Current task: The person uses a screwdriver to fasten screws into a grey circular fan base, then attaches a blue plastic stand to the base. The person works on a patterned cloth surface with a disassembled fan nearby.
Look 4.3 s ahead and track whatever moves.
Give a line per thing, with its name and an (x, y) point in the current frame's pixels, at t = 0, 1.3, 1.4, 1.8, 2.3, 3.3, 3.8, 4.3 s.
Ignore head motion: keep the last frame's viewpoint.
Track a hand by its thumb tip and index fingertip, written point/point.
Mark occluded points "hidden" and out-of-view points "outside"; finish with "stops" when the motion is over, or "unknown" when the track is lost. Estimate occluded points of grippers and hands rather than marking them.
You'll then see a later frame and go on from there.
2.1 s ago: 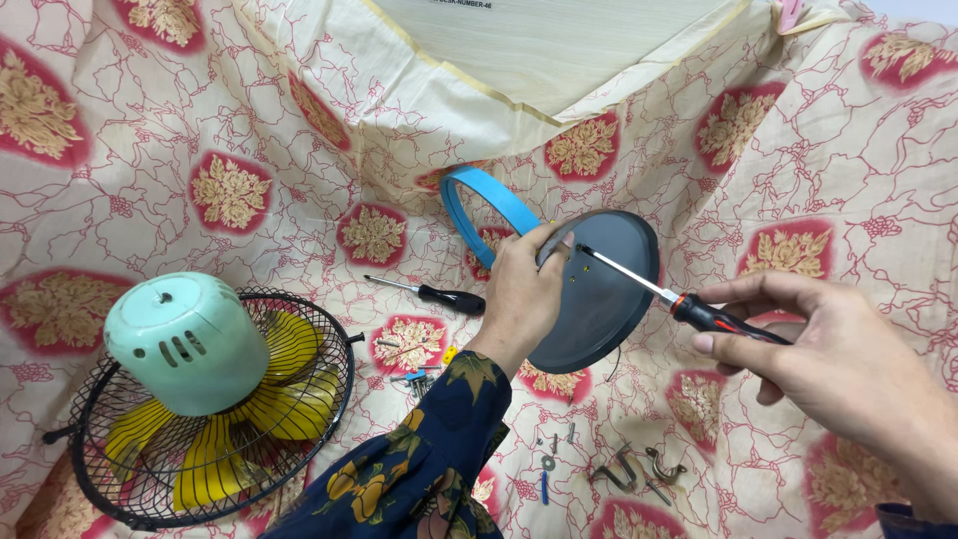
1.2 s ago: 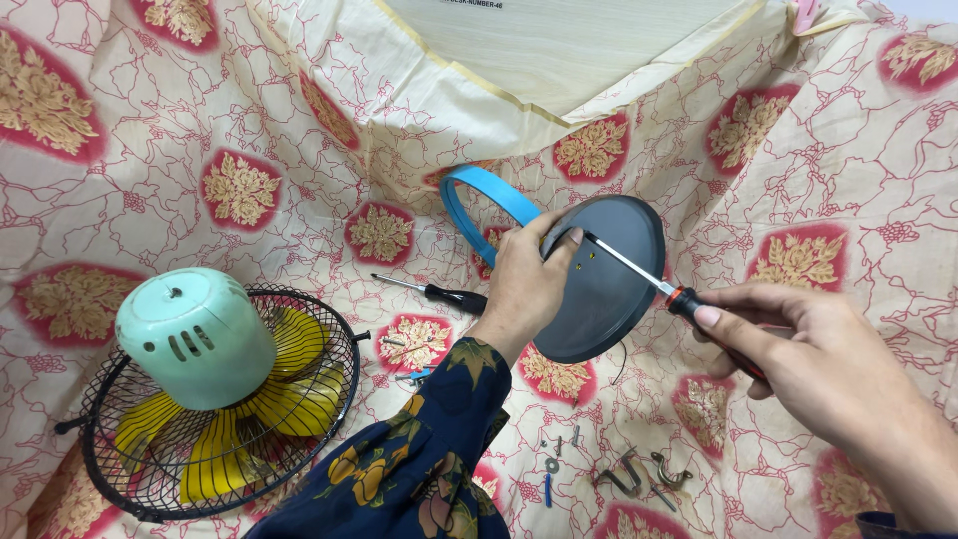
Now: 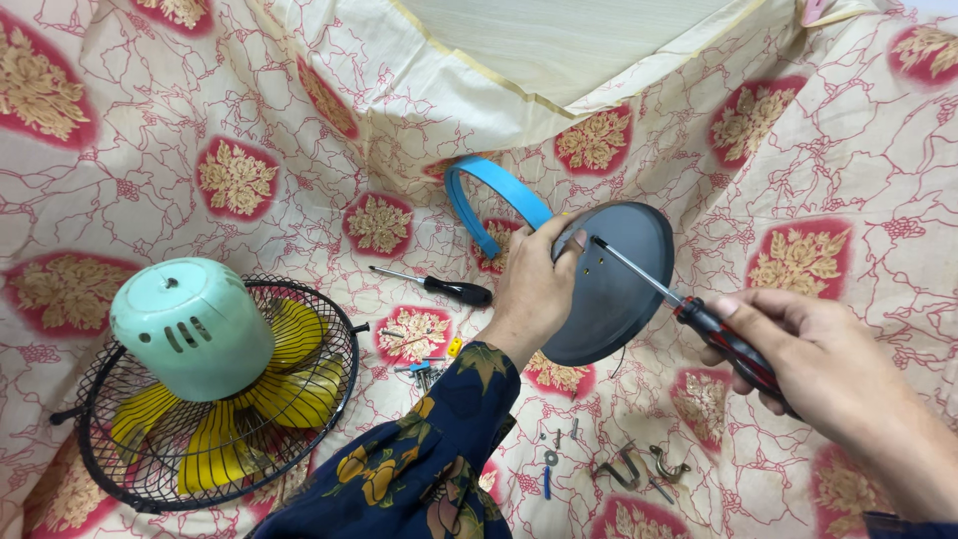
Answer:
right hand: (719, 305)/(711, 315) (705, 352)/(731, 311) (712, 323)/(717, 300) (701, 356)/(726, 313) (694, 358)/(727, 315) (703, 329)/(704, 311) stops

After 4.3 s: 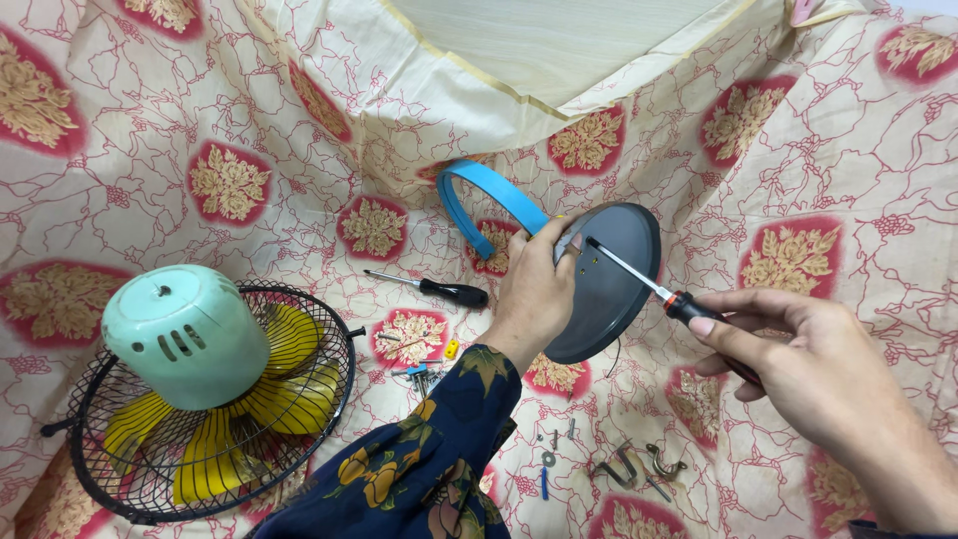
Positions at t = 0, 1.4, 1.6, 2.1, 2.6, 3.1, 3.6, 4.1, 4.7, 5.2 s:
red and black screwdriver: (680, 305) (683, 329) (682, 341) (679, 320) (686, 318) (680, 316) (669, 314) (671, 313) (681, 310) (686, 313)
right hand: (703, 327)/(698, 307) (707, 351)/(705, 333) (720, 340)/(688, 352) (701, 339)/(697, 318) (714, 362)/(724, 331) (703, 367)/(723, 330) (681, 367)/(706, 323) (697, 340)/(701, 319) (715, 336)/(731, 326) (730, 322)/(738, 308)

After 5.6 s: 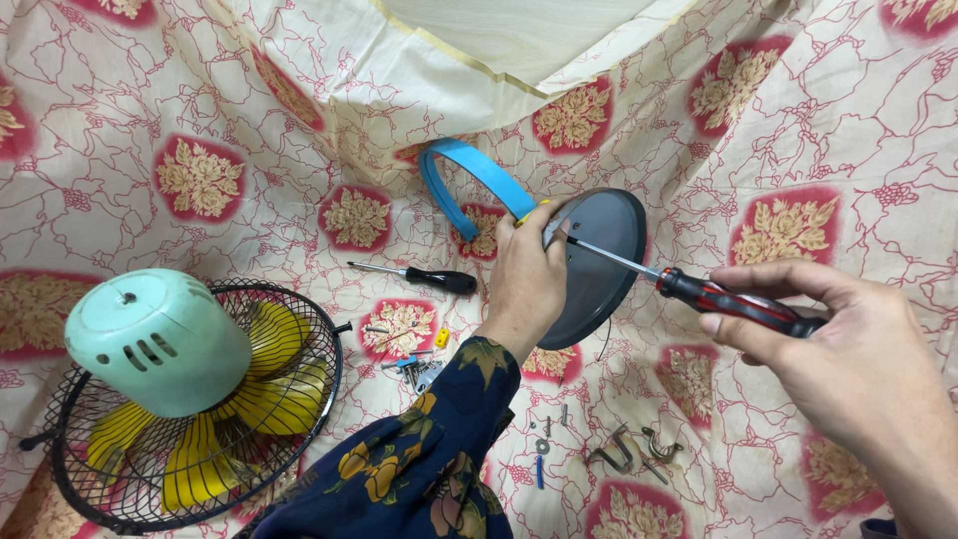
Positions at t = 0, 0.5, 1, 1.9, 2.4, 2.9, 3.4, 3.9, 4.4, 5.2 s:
red and black screwdriver: (675, 283) (675, 287) (672, 291) (677, 286) (677, 295) (671, 307) (676, 306) (678, 305) (678, 302) (674, 298)
left hand: (562, 225)/(563, 196) (568, 226)/(567, 197) (569, 224)/(567, 196) (566, 228)/(569, 197) (558, 259)/(573, 200) (558, 272)/(579, 207) (577, 261)/(578, 207) (580, 243)/(580, 205) (577, 244)/(577, 205) (571, 236)/(572, 199)
right hand: (715, 328)/(727, 292) (700, 339)/(722, 293) (693, 341)/(720, 295) (719, 320)/(731, 299) (689, 333)/(714, 294) (683, 365)/(715, 320) (701, 319)/(701, 303) (707, 308)/(709, 301) (706, 325)/(702, 304) (685, 325)/(702, 298)

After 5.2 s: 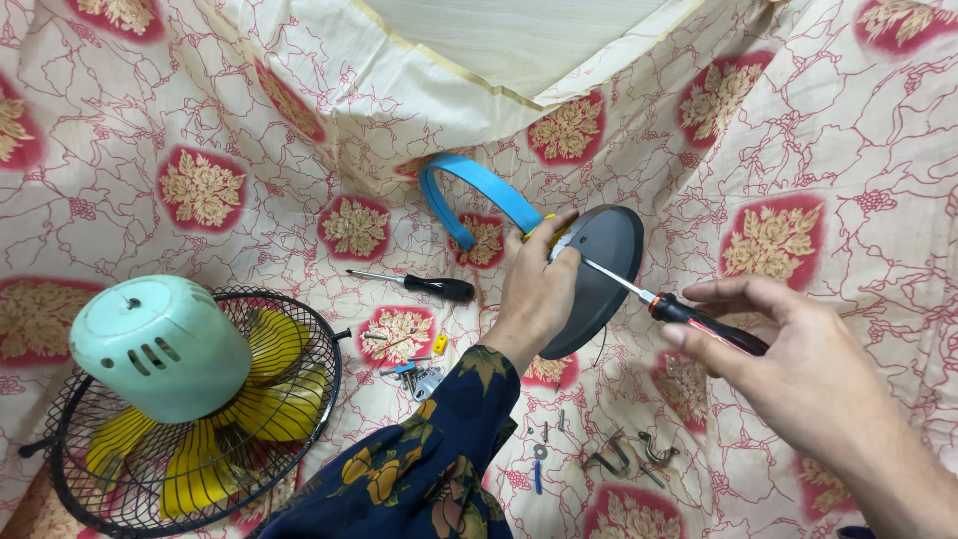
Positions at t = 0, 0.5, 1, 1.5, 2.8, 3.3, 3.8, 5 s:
grey circular fan base: (593, 280) (591, 278) (592, 282) (588, 286) (588, 280) (592, 287) (592, 302) (564, 323)
curved blue plastic stand: (470, 171) (469, 172) (476, 169) (481, 166) (477, 169) (482, 172) (502, 169) (499, 182)
red and black screwdriver: (668, 308) (668, 308) (681, 303) (681, 309) (672, 303) (666, 320) (674, 350) (613, 450)
left hand: (568, 249)/(569, 213) (564, 246)/(567, 207) (564, 246)/(566, 213) (569, 247)/(569, 222) (566, 247)/(568, 214) (572, 260)/(573, 225) (578, 272)/(586, 241) (550, 278)/(551, 260)
right hand: (679, 335)/(695, 309) (693, 329)/(686, 306) (700, 319)/(697, 304) (711, 320)/(698, 310) (688, 341)/(703, 315) (672, 362)/(686, 331) (671, 382)/(672, 382) (585, 399)/(598, 379)

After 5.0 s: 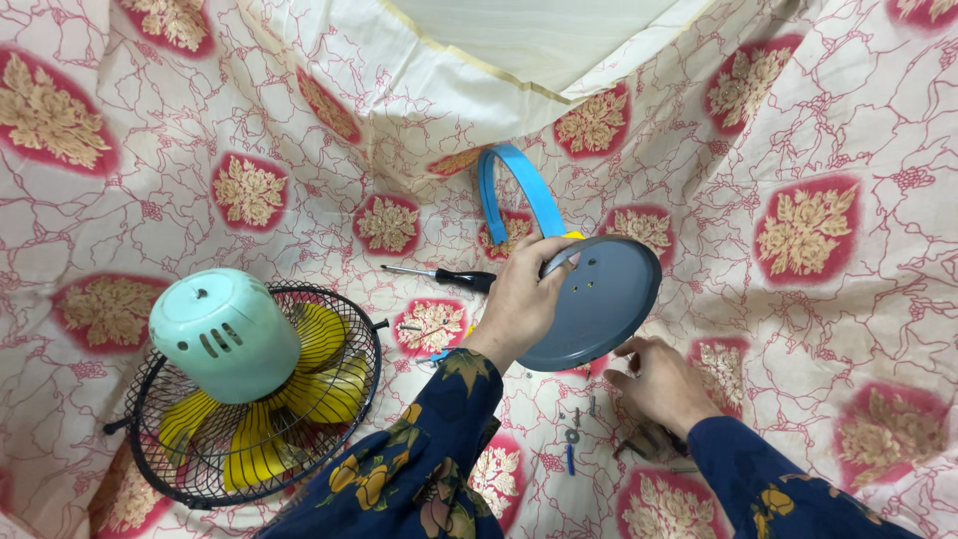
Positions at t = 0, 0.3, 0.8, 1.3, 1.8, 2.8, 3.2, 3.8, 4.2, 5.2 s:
grey circular fan base: (588, 302) (584, 294) (578, 297) (583, 283) (552, 227) (561, 243) (567, 246) (565, 268) (573, 263) (572, 240)
curved blue plastic stand: (518, 163) (516, 148) (543, 138) (537, 141) (439, 188) (433, 242) (436, 243) (432, 254) (430, 247) (437, 259)
red and black screwdriver: (641, 427) (643, 417) (648, 402) (653, 387) stops
left hand: (573, 258)/(573, 239) (571, 252)/(570, 233) (586, 258)/(583, 245) (576, 232)/(580, 229) (475, 197)/(488, 190) (518, 231)/(489, 213) (524, 231)/(495, 215) (535, 258)/(490, 238) (541, 250)/(501, 229) (541, 225)/(525, 231)
right hand: (614, 378)/(627, 358) (578, 364)/(597, 360) (584, 363)/(588, 357) (624, 329)/(618, 321) (679, 194)/(695, 182) (552, 241)/(552, 220) (555, 237)/(554, 219) (552, 261)/(545, 247) (557, 258)/(555, 247) (559, 238)/(565, 221)

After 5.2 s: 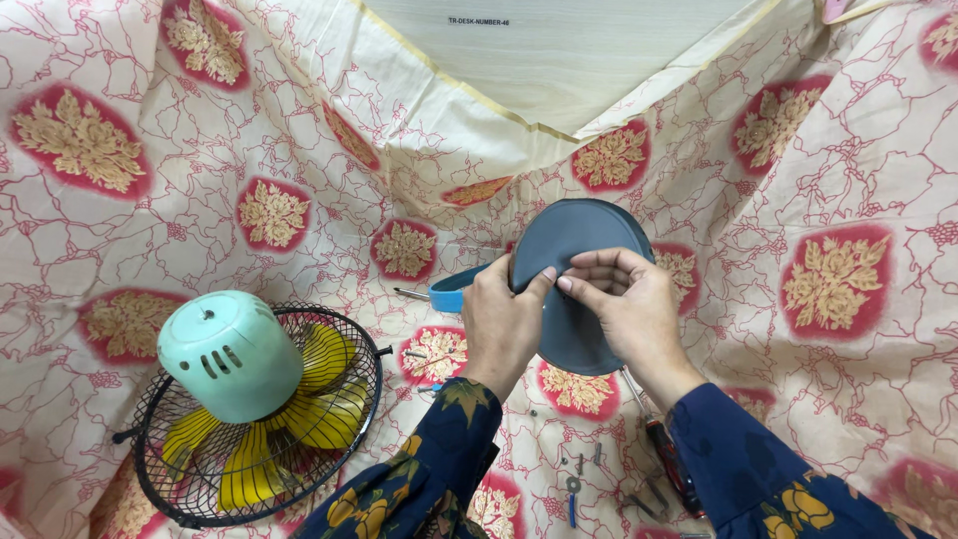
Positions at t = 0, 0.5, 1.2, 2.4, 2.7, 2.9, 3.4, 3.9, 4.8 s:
grey circular fan base: (581, 284) (582, 285) (595, 304) (600, 319) (600, 320) (601, 321) (599, 332) stops
red and black screwdriver: (657, 434) (657, 434) (657, 434) (669, 390) (673, 395) (670, 394) (668, 396) (668, 377) (672, 376)
left hand: (550, 268)/(535, 272) (548, 267)/(533, 276) (560, 285)/(545, 298) (567, 300)/(553, 299) (568, 299)/(554, 297) (568, 301)/(552, 306) (570, 314)/(554, 303) (565, 307)/(549, 309) (563, 312)/(548, 318)
right hand: (568, 281)/(576, 264) (570, 288)/(571, 276) (673, 293)/(675, 287) (677, 410)/(676, 390) (679, 413)/(681, 391) (676, 414)/(679, 391) (677, 433)/(709, 417) (688, 401)/(698, 387) (683, 415)/(702, 372)

